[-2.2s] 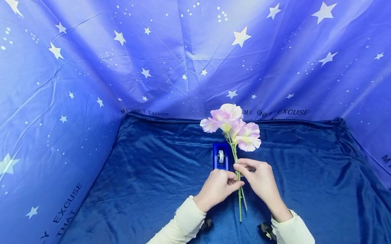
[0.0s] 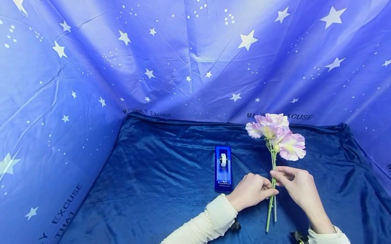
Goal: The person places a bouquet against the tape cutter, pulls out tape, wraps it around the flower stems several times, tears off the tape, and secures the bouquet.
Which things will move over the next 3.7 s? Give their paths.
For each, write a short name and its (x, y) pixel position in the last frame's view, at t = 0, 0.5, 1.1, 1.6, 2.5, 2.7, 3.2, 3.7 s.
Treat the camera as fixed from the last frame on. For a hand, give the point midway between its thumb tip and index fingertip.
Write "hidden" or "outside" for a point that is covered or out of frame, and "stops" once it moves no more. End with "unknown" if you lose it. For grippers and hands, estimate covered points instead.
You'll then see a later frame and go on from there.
pink and purple flower bouquet: (273, 152) (281, 155) (290, 160) (289, 164) (291, 167) (291, 167) (288, 165) (288, 165)
left hand: (281, 193) (289, 196) (296, 201) (299, 203) (300, 207) (299, 206) (292, 199) (280, 188)
right hand: (279, 170) (287, 172) (295, 177) (296, 180) (297, 186) (298, 185) (298, 182) (285, 174)

